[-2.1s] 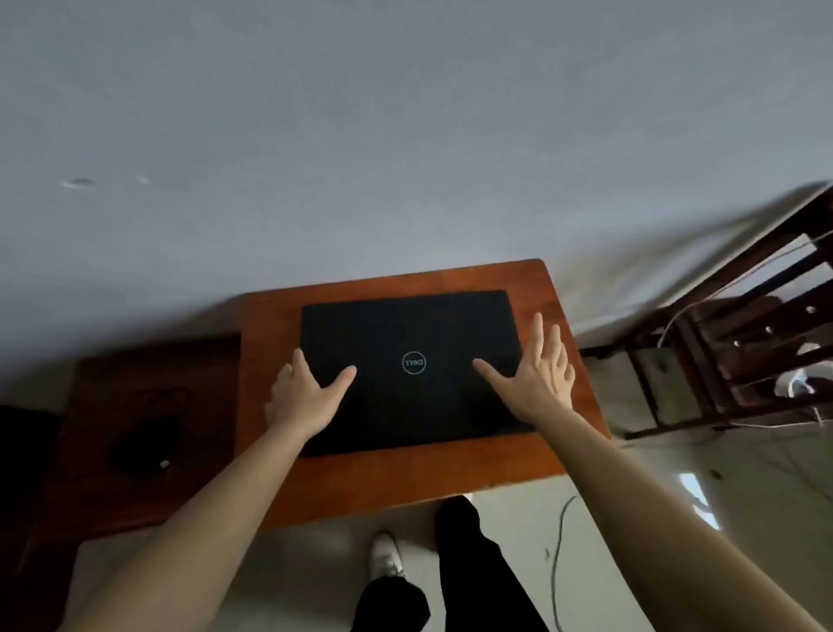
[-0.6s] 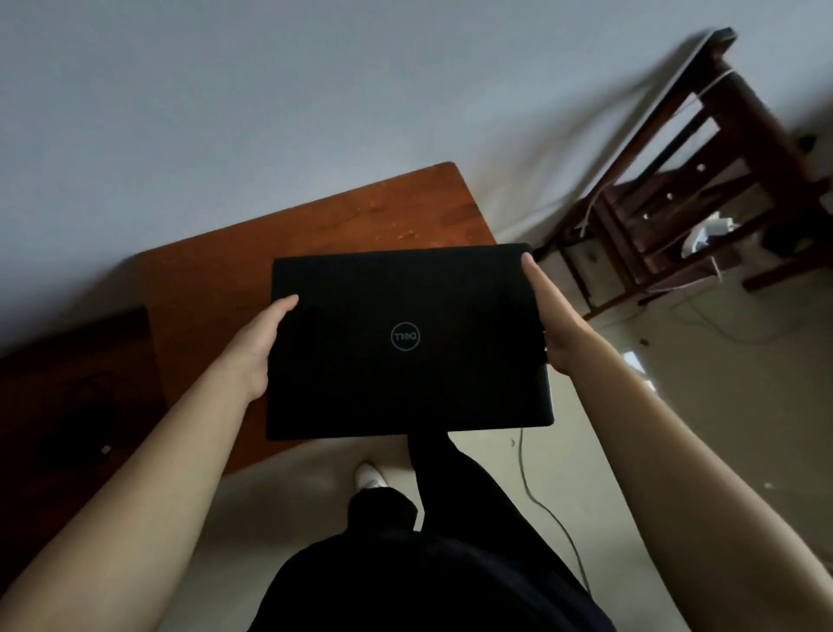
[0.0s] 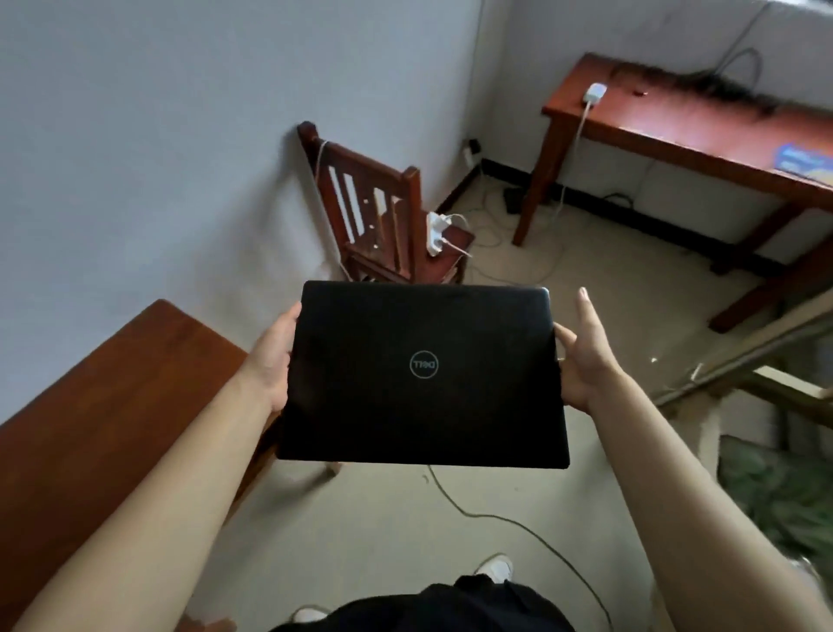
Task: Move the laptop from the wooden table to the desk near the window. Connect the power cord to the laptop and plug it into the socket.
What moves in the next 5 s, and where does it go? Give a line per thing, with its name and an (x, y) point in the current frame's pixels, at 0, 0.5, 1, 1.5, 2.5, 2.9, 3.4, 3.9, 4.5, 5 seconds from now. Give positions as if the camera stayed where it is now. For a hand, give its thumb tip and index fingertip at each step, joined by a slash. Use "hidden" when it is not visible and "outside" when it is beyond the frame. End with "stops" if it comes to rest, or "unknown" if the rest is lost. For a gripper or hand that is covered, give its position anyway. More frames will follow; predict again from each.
black Dell laptop: (424, 371) (610, 314) (665, 198) (736, 142) (720, 114) (714, 124) (720, 129) stops
left hand: (308, 302)/(338, 318) (517, 218)/(502, 256) (612, 113)/(598, 151) (705, 68)/(680, 100) (688, 77)/(683, 95) (683, 85)/(669, 105) (696, 82)/(672, 109) (697, 87)/(669, 102) (666, 85)/(653, 73) (642, 95)/(644, 96)
right hand: (580, 286)/(534, 319) (782, 259)/(711, 297) (813, 166)/(750, 217) outside/(797, 162) (796, 81)/(768, 100) (791, 81)/(757, 120) (796, 84)/(769, 126) (779, 106)/(782, 132) (719, 99)/(729, 95) (677, 106)/(692, 102)

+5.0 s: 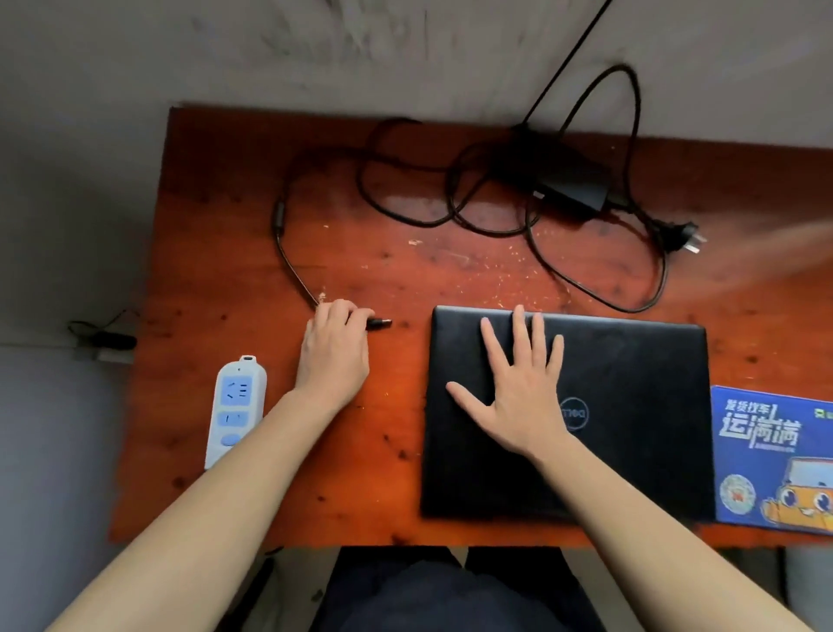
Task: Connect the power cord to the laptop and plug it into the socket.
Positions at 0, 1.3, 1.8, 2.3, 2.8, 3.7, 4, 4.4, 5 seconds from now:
black power cord with adapter: (547, 179) (549, 178) (550, 176) (548, 181) (538, 178) (541, 183) (571, 185) (593, 215) (542, 209)
left hand: (359, 335)/(366, 316) (403, 329)/(415, 319) (400, 333)/(416, 319) (408, 338)/(408, 325) (403, 337)/(405, 329) (562, 224)/(520, 181) (513, 211)/(492, 194) (374, 393)/(382, 398) (237, 439)/(194, 422)
right hand: (454, 383)/(488, 322) (452, 378)/(491, 320) (453, 377)/(490, 320) (504, 371)/(509, 323) (653, 245)/(656, 219) outside outside (520, 264)/(504, 216) (300, 359)/(300, 371)

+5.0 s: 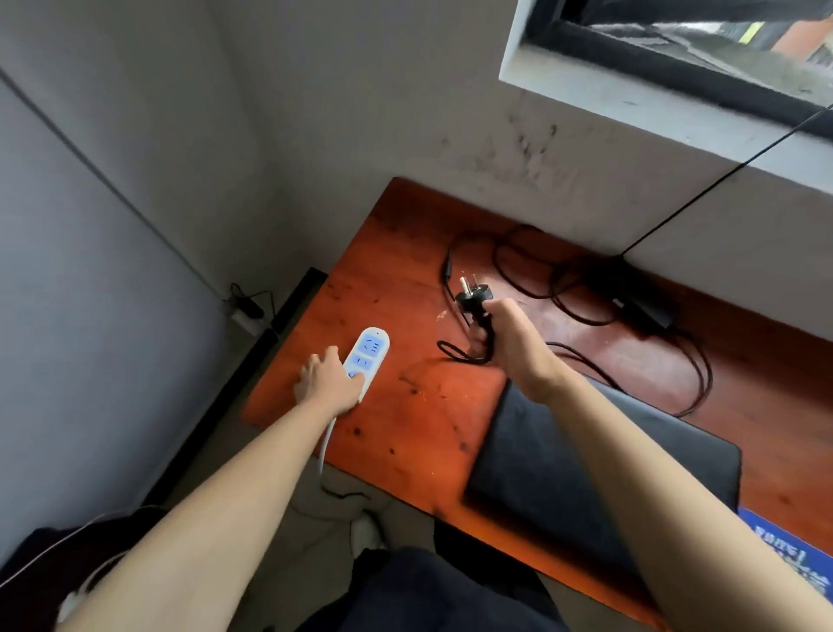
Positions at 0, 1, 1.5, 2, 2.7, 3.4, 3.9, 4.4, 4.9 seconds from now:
white power strip with blue sockets: (363, 364) (359, 312) (363, 319) (370, 318) (385, 311) (396, 314) (355, 348) (349, 358) (406, 301)
left hand: (361, 374)/(333, 354) (372, 334)/(339, 306) (371, 347)/(335, 311) (381, 353)/(343, 311) (367, 348)/(355, 314) (386, 349)/(382, 291) (345, 262)/(396, 282) (352, 250)/(407, 285) (384, 280)/(404, 300)
right hand: (479, 300)/(466, 313) (417, 322)/(423, 315) (409, 344)/(418, 332) (414, 339)/(429, 328) (413, 326)/(435, 334) (416, 333)/(437, 345) (400, 348)/(410, 350) (395, 348)/(409, 342) (442, 302)/(449, 299)

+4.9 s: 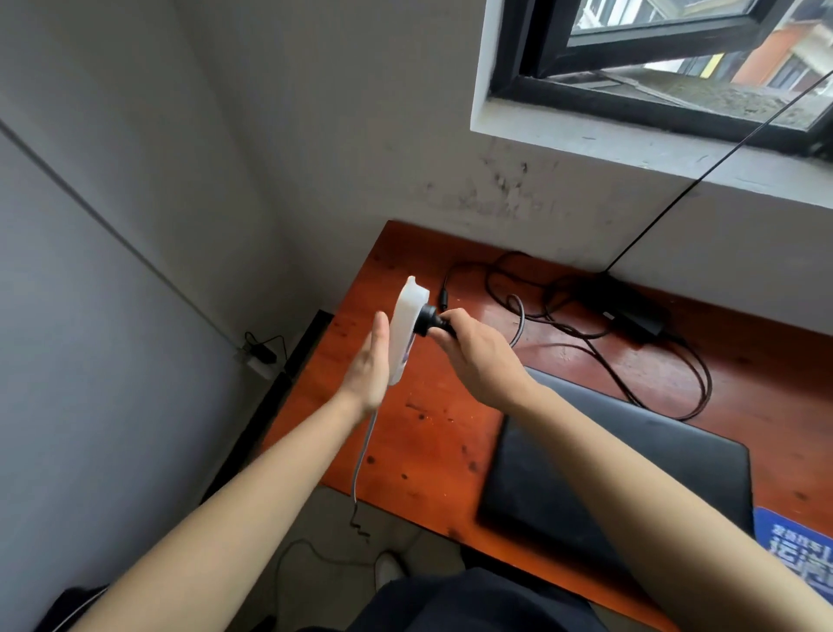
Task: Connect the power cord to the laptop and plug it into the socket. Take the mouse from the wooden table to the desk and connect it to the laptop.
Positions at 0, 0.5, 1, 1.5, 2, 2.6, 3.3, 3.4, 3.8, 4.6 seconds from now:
white power strip with blue sockets: (405, 331) (422, 347) (417, 353) (424, 352) (424, 352) (424, 352) hidden hidden hidden hidden
left hand: (380, 313)/(402, 330) (408, 365)/(414, 363) (415, 376)/(405, 371) (373, 304)/(358, 277) (184, 379)/(121, 329) unknown
right hand: (434, 328)/(441, 325) (496, 373)/(503, 337) (502, 401)/(518, 365) (502, 325)/(532, 289) (352, 305)/(378, 230) outside unknown

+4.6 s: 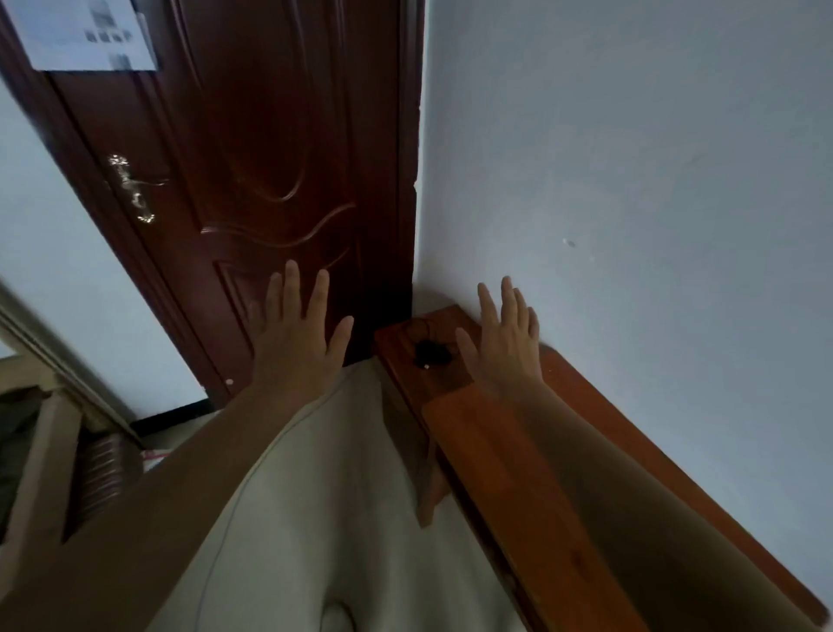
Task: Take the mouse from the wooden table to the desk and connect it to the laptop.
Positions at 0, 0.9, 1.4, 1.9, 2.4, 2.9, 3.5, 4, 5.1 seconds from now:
black wired mouse: (432, 353) (432, 353) (432, 353) (432, 353) (430, 352) (465, 324) (525, 294) (592, 618) hidden
left hand: (346, 318)/(320, 275) (402, 254)/(405, 233) (425, 296)/(435, 285) (403, 334)/(387, 343) (395, 334)/(389, 338) (415, 277)/(408, 288) (480, 219)/(482, 241) (567, 340)/(543, 371) unknown
right hand: (460, 328)/(484, 288) (464, 281)/(484, 270) (467, 329)/(488, 329) (434, 364)/(442, 365) (427, 357)/(444, 345) (450, 320)/(474, 329) (512, 284)/(545, 312) (573, 570)/outside unknown

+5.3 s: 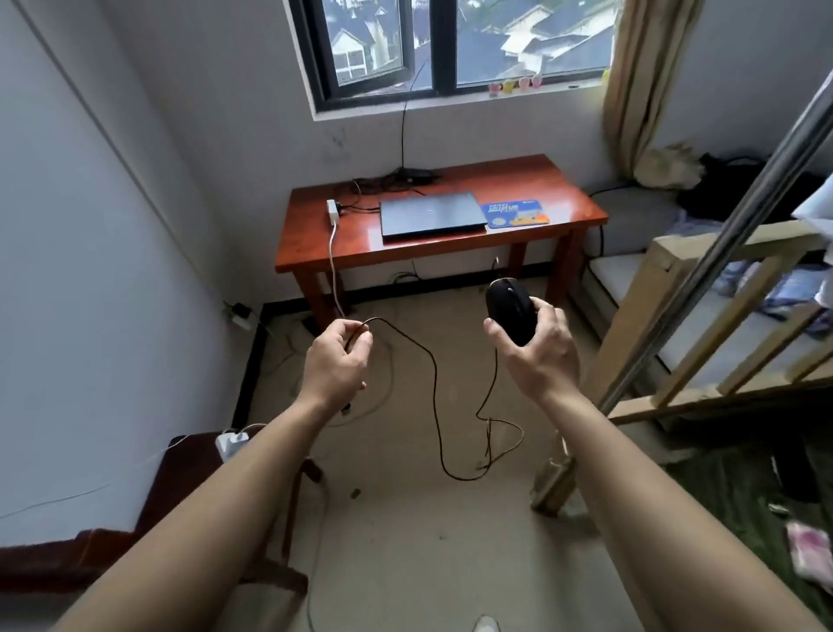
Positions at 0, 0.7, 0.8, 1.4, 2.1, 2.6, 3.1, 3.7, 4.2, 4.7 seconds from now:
black wired mouse: (512, 310) (490, 127) (500, 105) (523, 78) (511, 190) (507, 214) (508, 205) stops
left hand: (366, 332)/(368, 332) (398, 143)/(401, 146) (406, 120)/(409, 124) (453, 97)/(457, 93) (464, 177)/(468, 176) (462, 197)/(465, 199) (450, 185)/(453, 188) (409, 181)/(414, 180) (364, 178)/(367, 180) (361, 217)/(357, 214)
right hand: (490, 320)/(523, 301) (474, 129)/(498, 120) (484, 108)/(509, 100) (510, 78)/(529, 77) (501, 181)/(518, 184) (499, 205)/(516, 205) (497, 194)/(516, 187) (443, 163)/(439, 165) (399, 155)/(396, 153) (390, 202)/(396, 201)

